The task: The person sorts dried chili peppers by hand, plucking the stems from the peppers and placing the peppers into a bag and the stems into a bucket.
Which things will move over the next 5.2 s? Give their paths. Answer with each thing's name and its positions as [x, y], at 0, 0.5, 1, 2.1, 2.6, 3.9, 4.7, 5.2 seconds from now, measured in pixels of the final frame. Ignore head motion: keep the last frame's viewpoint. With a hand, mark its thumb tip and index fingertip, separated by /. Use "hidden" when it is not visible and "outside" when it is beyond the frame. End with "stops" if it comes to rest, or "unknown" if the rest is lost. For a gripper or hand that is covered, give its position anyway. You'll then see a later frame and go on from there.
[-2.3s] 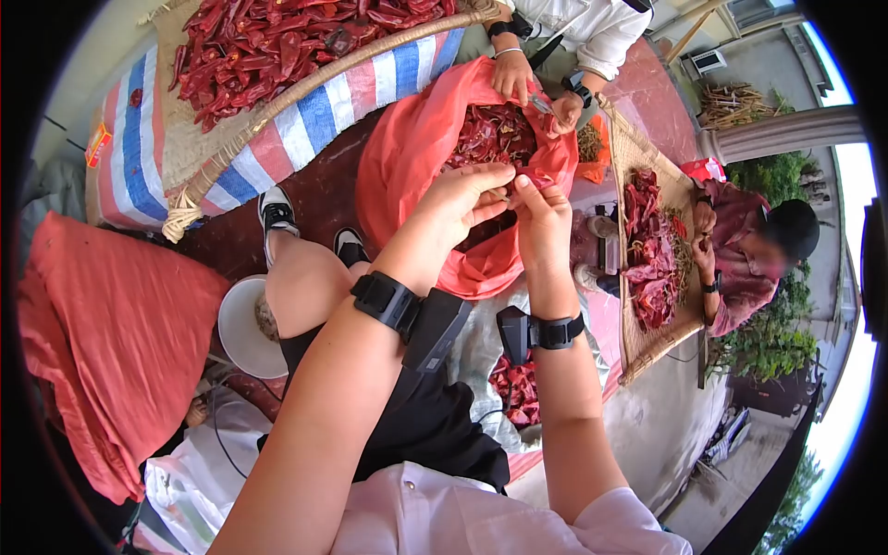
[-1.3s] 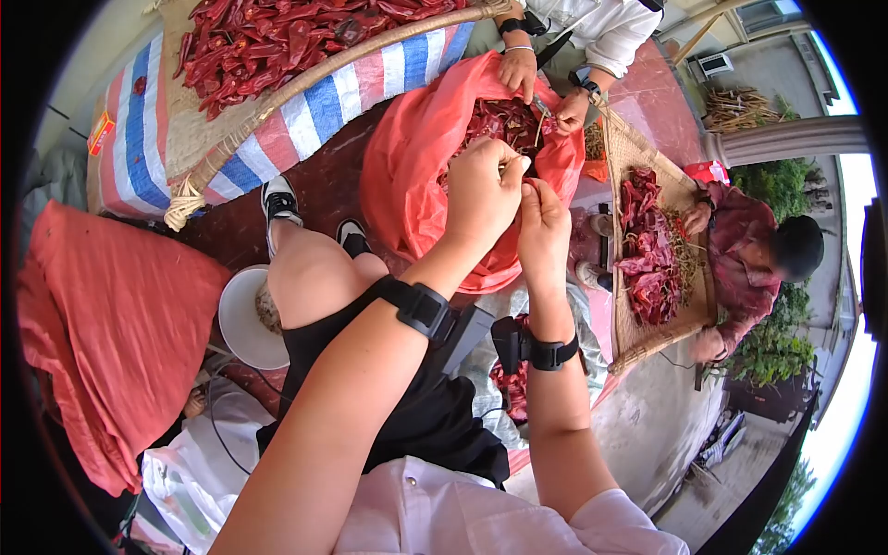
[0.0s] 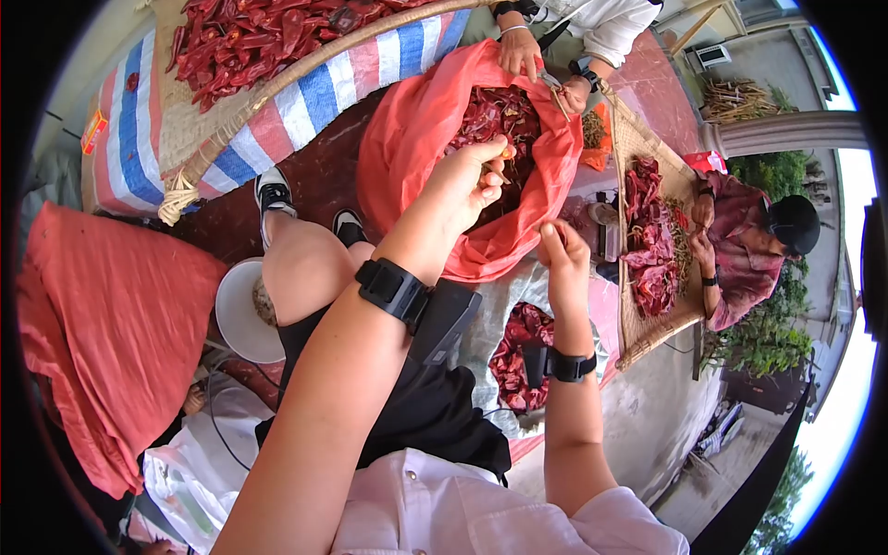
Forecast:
bunch of chili stems: [504, 157] [449, 127] [444, 111] hidden [494, 192] [499, 197] [462, 149] [458, 143]
dried red chili pepper: hidden hidden hidden [533, 174] [519, 175] [518, 188] hidden hidden
left hand: [501, 139]/[507, 153] [443, 92]/[455, 102] [438, 77]/[447, 85] [520, 157]/[521, 154] [510, 158]/[507, 162] [510, 155]/[509, 163] [471, 118]/[481, 125] [467, 105]/[472, 105]
right hand: [547, 227]/[536, 230] [538, 321]/[544, 305] [462, 226]/[468, 215] [520, 174]/[541, 185] [525, 183]/[516, 172] [520, 175]/[509, 177] [536, 339]/[540, 325] [467, 242]/[456, 215]

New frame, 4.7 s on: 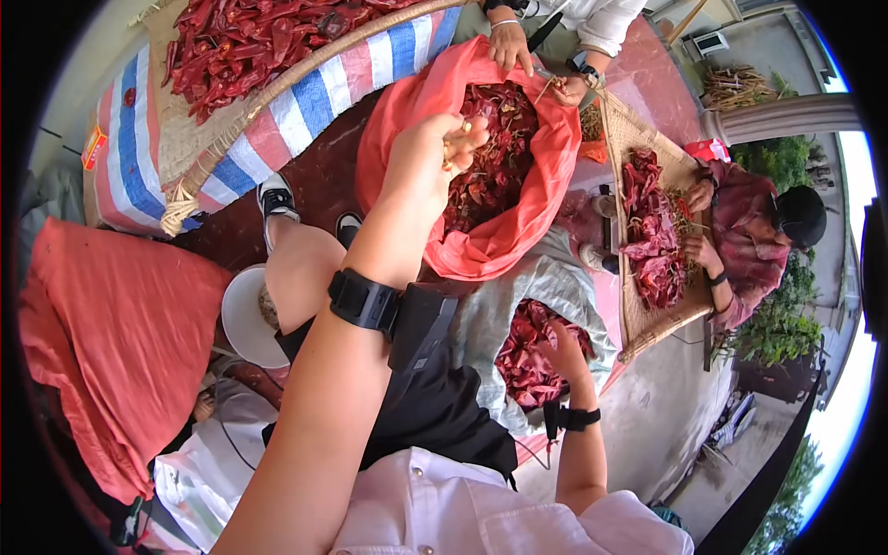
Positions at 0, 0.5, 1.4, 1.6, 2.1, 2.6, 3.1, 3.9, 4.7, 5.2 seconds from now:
bunch of chili stems: [452, 147] [448, 142] [436, 114] [443, 115] hidden hidden hidden [484, 163] [477, 152] [467, 167]
dried red chili pepper: hidden hidden hidden hidden [479, 169] [524, 163] [515, 181] [500, 152] [531, 198] hidden
left hand: [459, 116]/[470, 123] [455, 103]/[460, 102] [443, 80]/[448, 81] [450, 81]/[452, 78] [473, 98]/[470, 102] [486, 128]/[484, 131] [514, 150]/[513, 159] [491, 131]/[492, 149] [486, 135]/[484, 142] [476, 135]/[486, 146]
right hand: [540, 336]/[545, 322] [467, 241]/[455, 214] [391, 180]/[381, 185] [417, 190]/[424, 182] [489, 175]/[492, 168] [526, 172]/[529, 155] [528, 152]/[503, 167] [496, 155]/[486, 162] [532, 203]/[518, 205] [558, 352]/[580, 334]

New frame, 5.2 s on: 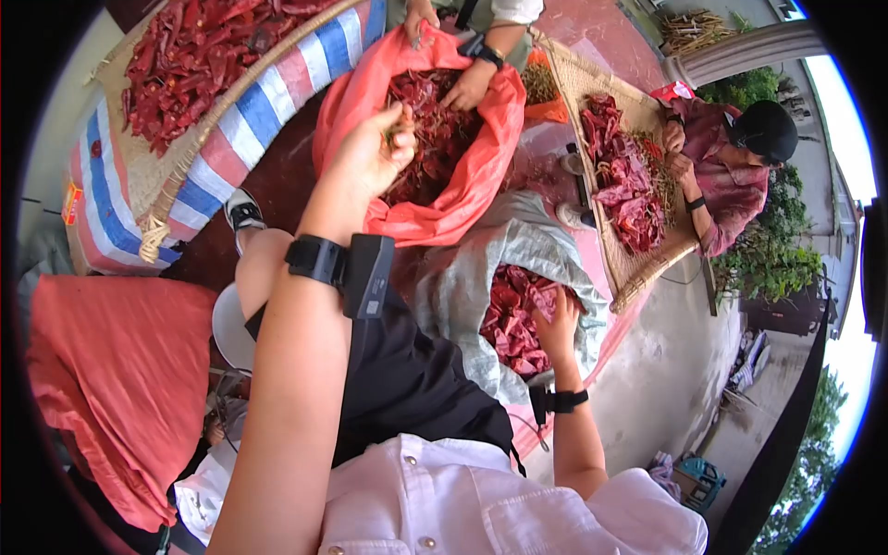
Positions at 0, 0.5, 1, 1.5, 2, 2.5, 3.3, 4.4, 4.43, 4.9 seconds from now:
bunch of chili stems: [394, 136] [201, 186] hidden hidden hidden hidden hidden hidden hidden hidden
left hand: [397, 105]/[408, 112] [186, 151]/[201, 153] [191, 322]/[220, 336] [136, 236]/[149, 221] [377, 98]/[377, 95] [424, 71]/[430, 73] [411, 66]/[415, 64] [339, 63]/[340, 59] [340, 62]/[340, 59] [339, 55]/[339, 53]
right hand: [539, 310]/[559, 288] [489, 308]/[499, 282] [493, 296]/[510, 267] [471, 278]/[481, 250] [394, 187]/[395, 173] [308, 121]/[298, 119] [437, 160]/[438, 139] [437, 221]/[441, 212] [428, 207]/[431, 200] [391, 167]/[396, 144]

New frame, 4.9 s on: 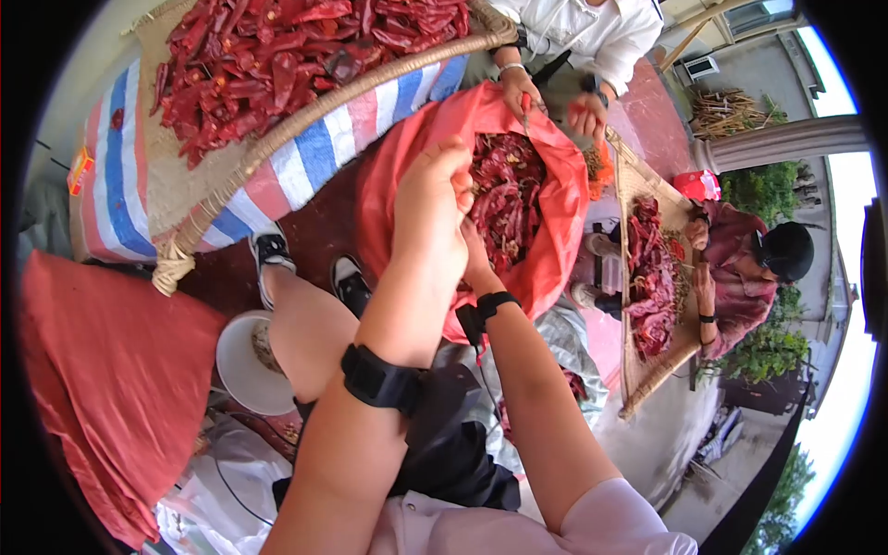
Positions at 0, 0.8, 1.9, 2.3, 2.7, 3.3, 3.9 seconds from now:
bunch of chili stems: hidden hidden hidden hidden hidden [544, 225] [507, 217]
left hand: [462, 150]/[459, 142] [533, 233]/[524, 228] [547, 261]/[541, 255] [552, 249]/[558, 255] [545, 242]/[551, 251] [532, 226]/[539, 230] [503, 226]/[511, 215]
right hand: [443, 240]/[452, 216] [547, 265]/[566, 258] [536, 284]/[550, 249] [548, 269]/[541, 270] [544, 259]/[522, 258] [545, 268]/[526, 267] [551, 387]/[558, 375]

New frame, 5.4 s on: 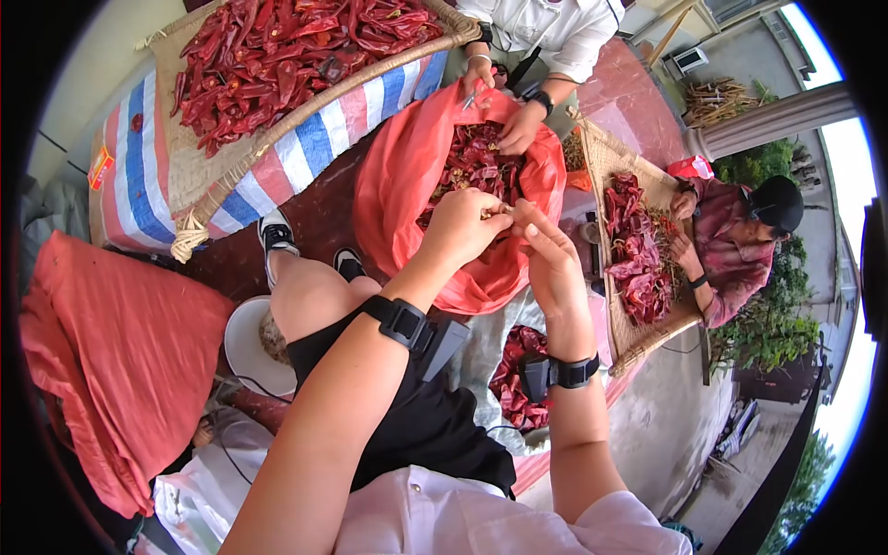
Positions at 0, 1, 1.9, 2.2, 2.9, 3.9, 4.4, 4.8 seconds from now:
bunch of chili stems: hidden hidden hidden [509, 184] [470, 193] [462, 175] [473, 187] [482, 197]
left hand: [508, 223]/[501, 214] [519, 196]/[517, 199] [513, 196]/[509, 196] [504, 183]/[509, 195] [464, 160]/[467, 172] [472, 174]/[470, 190] [501, 191]/[500, 203] [512, 206]/[512, 209]
right hand: [530, 225]/[521, 205] [516, 220]/[509, 210] [512, 214]/[507, 203] [513, 216]/[499, 216] [547, 344]/[557, 328] [522, 236]/[520, 223] [520, 238]/[520, 221] [525, 211]/[520, 208]

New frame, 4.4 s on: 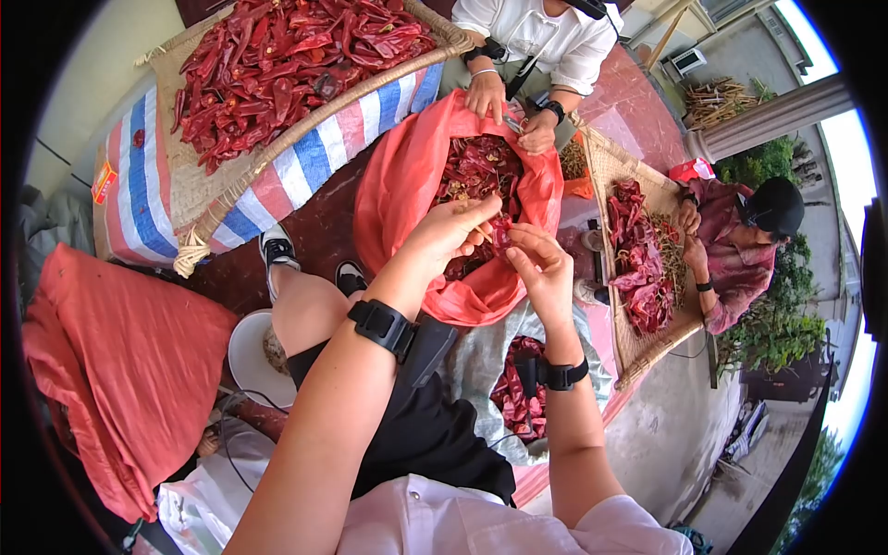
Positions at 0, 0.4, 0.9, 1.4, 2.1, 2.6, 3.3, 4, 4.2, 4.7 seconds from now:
bunch of chili stems: [467, 202] [476, 212] [485, 207] [475, 195] [454, 189] [443, 172] [434, 177] [440, 172] [451, 182] [468, 208]
dried red chili pepper: [499, 233] [503, 231] [504, 225] [502, 263] hidden hidden hidden hidden hidden hidden
dried red chili pepper: hidden hidden hidden hidden hidden hidden hidden [462, 250] [496, 234] [496, 225]
left hand: [494, 206]/[494, 218] [505, 220]/[506, 223] [502, 205]/[500, 204] [473, 184]/[471, 194] [456, 168]/[467, 168] [441, 152]/[444, 150] [431, 158]/[435, 156] [438, 151]/[441, 150] [463, 162]/[464, 174] [499, 210]/[495, 210]
right hand: [514, 252]/[515, 235] [518, 225]/[514, 222] [506, 219]/[492, 239] [504, 261]/[487, 266] [496, 280]/[502, 260] [451, 247]/[448, 233] [532, 359]/[532, 357] [463, 255]/[465, 250] [500, 241]/[504, 233] [505, 225]/[500, 212]

